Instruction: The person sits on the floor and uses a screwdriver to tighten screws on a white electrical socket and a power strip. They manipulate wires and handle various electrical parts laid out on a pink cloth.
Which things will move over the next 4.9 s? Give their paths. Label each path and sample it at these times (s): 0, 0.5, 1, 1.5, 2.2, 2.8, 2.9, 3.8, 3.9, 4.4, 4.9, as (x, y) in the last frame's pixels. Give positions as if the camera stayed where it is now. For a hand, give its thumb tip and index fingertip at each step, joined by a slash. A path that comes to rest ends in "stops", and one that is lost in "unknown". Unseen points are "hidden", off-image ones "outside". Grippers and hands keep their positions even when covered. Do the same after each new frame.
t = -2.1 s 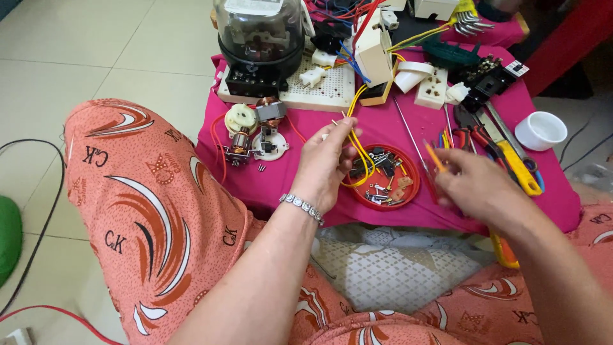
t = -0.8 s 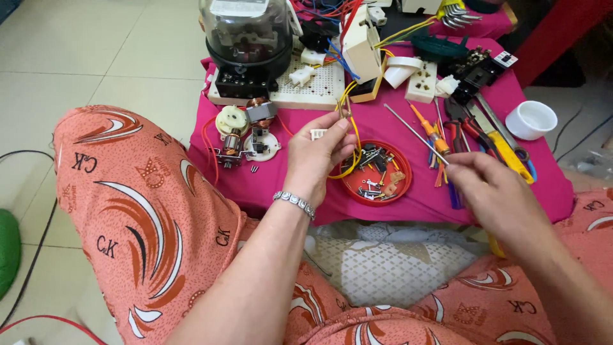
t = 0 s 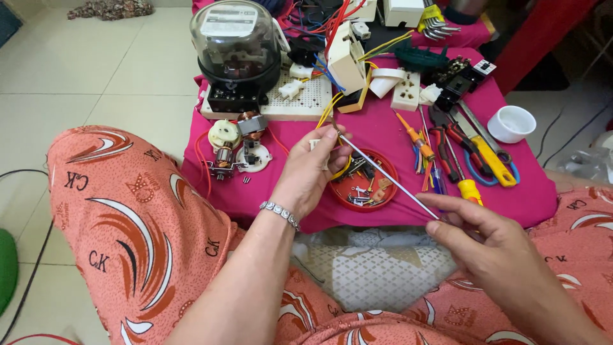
long red-handled screwdriver: (421, 205) (424, 205) (386, 166) (369, 142) (442, 107) (419, 202) (420, 203) (420, 206) (422, 206) (421, 204) (420, 214)
pair of yellow wires: (338, 144) (338, 144) (308, 135) (294, 140) (314, 119) (319, 122) (318, 122) (322, 119) (322, 119) (317, 123) (306, 131)
small white plug housing: (314, 144) (314, 145) (335, 160) (342, 162) (420, 113) stops
brass plug pin: hidden hidden (327, 126) (321, 118) (325, 115) (333, 121) (334, 123) (343, 123) (343, 124) (344, 127) (353, 136)
left hand: (331, 131)/(341, 128) (333, 134)/(342, 133) (325, 131)/(335, 128) (323, 125)/(328, 122) (318, 125)/(326, 122) (328, 132)/(337, 132) (329, 133)/(339, 134) (336, 133)/(344, 131) (336, 134)/(344, 132) (337, 136)/(346, 139) (345, 143)/(352, 146)
right hand: (432, 228)/(419, 204) (437, 230)/(421, 202) (363, 179)/(370, 186) (350, 165)/(359, 163) (435, 120)/(431, 112) (435, 226)/(417, 195) (435, 225)/(417, 196) (442, 219)/(427, 237) (438, 223)/(414, 207) (440, 210)/(433, 241) (423, 218)/(406, 226)

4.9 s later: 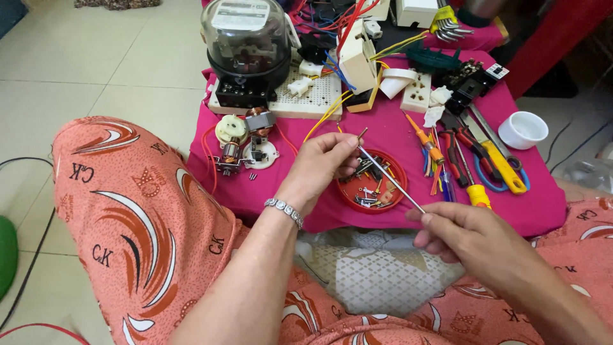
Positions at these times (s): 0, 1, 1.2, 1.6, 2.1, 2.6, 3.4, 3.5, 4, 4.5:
long red-handled screwdriver: (427, 217) (431, 224) (432, 225) (434, 229) (433, 230) (434, 231) (435, 238) stops
pair of yellow wires: (314, 128) (310, 133) stops
brass plug pin: (362, 134) (369, 144) (371, 145) (373, 148) (373, 147) (375, 145) (380, 150) stops
left hand: (353, 142)/(360, 145) (358, 151)/(365, 156) (359, 154)/(366, 157) (363, 155)/(370, 159) (363, 156)/(370, 159) (365, 154)/(370, 155) (369, 159)/(373, 163) stops
right hand: (431, 221)/(412, 228) (419, 223)/(413, 222) (423, 218)/(411, 228) (418, 217)/(410, 220) (418, 218)/(411, 211) (420, 212)/(408, 206) (414, 211)/(408, 223) (416, 208)/(405, 228) (412, 212)/(404, 226) (411, 208)/(402, 220)

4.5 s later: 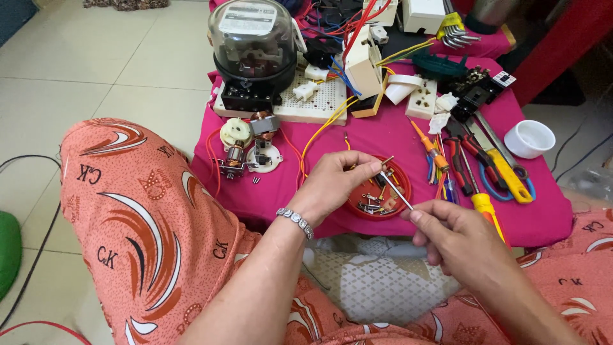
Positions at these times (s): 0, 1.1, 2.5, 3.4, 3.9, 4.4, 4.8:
long red-handled screwdriver: (443, 246) (447, 204) (473, 166) (420, 190) (432, 200) (435, 226) (421, 237)
pair of yellow wires: (312, 140) (307, 141) (303, 143) (309, 140) (327, 126) (331, 129) (331, 130)
brass plug pin: (388, 160) (395, 177) (430, 150) (371, 183) hidden hidden hidden
brass plug pin: (346, 137) (346, 137) (345, 137) (351, 122) (366, 119) (361, 127) (363, 132)
left hand: (376, 168)/(379, 170) (380, 180)/(379, 183) (354, 147)/(355, 154) (351, 151)/(347, 139) (356, 141)/(360, 127) (348, 135)/(362, 138) (358, 145)/(366, 144)
right hand: (417, 215)/(407, 226) (407, 184)/(407, 188) (443, 147)/(443, 157) (379, 182)/(379, 187) (416, 190)/(418, 173) (429, 200)/(413, 192) (406, 208)/(390, 200)

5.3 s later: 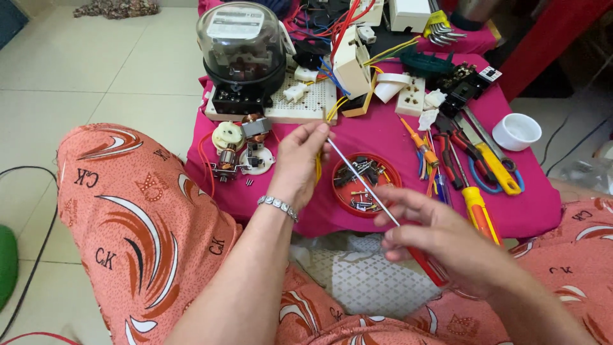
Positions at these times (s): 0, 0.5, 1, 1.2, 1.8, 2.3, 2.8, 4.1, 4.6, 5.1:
long red-handled screwdriver: (385, 209) (407, 208) (417, 210) (419, 213) (419, 213) (410, 216) (414, 227) (421, 229) (424, 232) (426, 234)
brass plug pin: (325, 117) (331, 118) (340, 123) (343, 124) (343, 128) (347, 130) (358, 142) (364, 143) (369, 148) (372, 150)
left hand: (322, 128)/(327, 124) (327, 132)/(331, 125) (334, 137)/(338, 128) (337, 140)/(341, 132) (336, 137)/(342, 137) (337, 140)/(345, 140) (349, 149)/(355, 149) (354, 151)/(360, 152) (359, 156)/(364, 157) (362, 159)/(366, 158)
right hand: (391, 236)/(373, 194) (412, 228)/(399, 194) (431, 230)/(408, 203) (434, 229)/(408, 207) (428, 234)/(407, 204) (420, 222)/(394, 237) (418, 217)/(397, 235) (407, 223)/(408, 225) (413, 212)/(397, 221) (408, 221)/(403, 222)

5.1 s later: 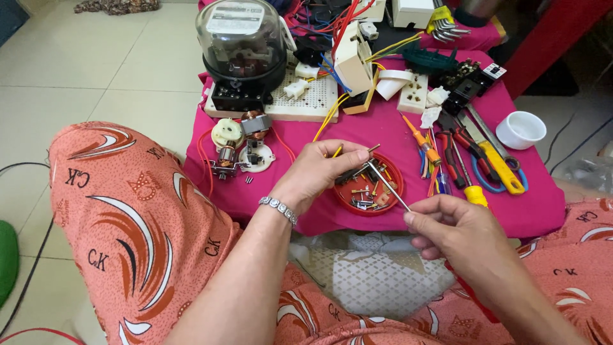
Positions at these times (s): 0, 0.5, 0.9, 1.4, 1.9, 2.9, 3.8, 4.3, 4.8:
long red-handled screwdriver: (428, 235) (429, 235) (429, 235) (430, 236) (430, 238) (446, 209) (437, 183) (481, 148) (436, 165)
pair of yellow wires: (319, 132) (318, 133) (318, 133) (317, 132) (317, 133) (316, 136) (305, 145) (313, 128) (310, 111)
brass plug pin: (374, 149) (375, 149) (375, 150) (376, 150) (379, 151) (379, 151) (388, 174) (436, 137) (386, 166)
left hand: (363, 157)/(368, 156) (365, 158)/(370, 157) (365, 158)/(370, 156) (366, 159)/(370, 158) (368, 159)/(373, 160) (368, 160)/(373, 160) (374, 179)/(376, 179) (327, 136)/(325, 147) (317, 122)/(323, 116)
right hand: (410, 221)/(405, 221) (406, 220)/(410, 223) (404, 217)/(408, 219) (406, 215)/(403, 219) (406, 212)/(397, 219) (422, 177)/(406, 174) (401, 174)/(394, 171) (451, 135)/(447, 136) (401, 165)/(396, 165)

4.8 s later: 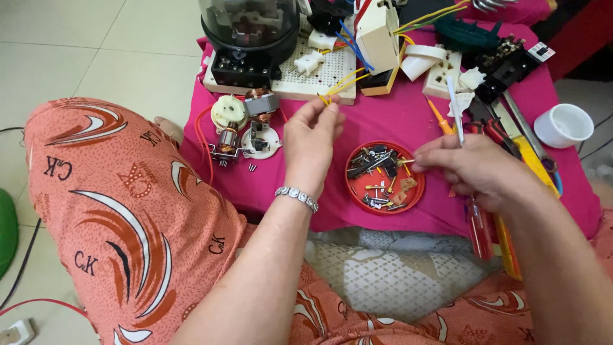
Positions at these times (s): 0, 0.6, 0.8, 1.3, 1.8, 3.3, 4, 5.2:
long red-handled screwdriver: (466, 165) (454, 177) (462, 179) (461, 192) (428, 123) (564, 157) (490, 199) (455, 230)
pair of yellow wires: (327, 98) (335, 81) (293, 105) (296, 104) (329, 122) stops
white socket and switch box: (376, 36) (376, 36) (376, 36) (376, 36) (376, 36) (454, 112) (376, 161) (367, 145)
left hand: (333, 109)/(339, 101) (339, 105)/(330, 74) (348, 131)/(335, 109) (347, 132)/(347, 116) (335, 112)/(330, 87) (337, 118)/(336, 95) (344, 131)/(354, 129) (335, 129)/(341, 128)
right hand: (425, 162)/(419, 161) (417, 139)/(403, 166) (461, 110)/(418, 160) (441, 151)/(418, 154) (400, 89)/(402, 80) (503, 137)/(507, 133) (459, 151)/(446, 158) (451, 282)/(442, 244)

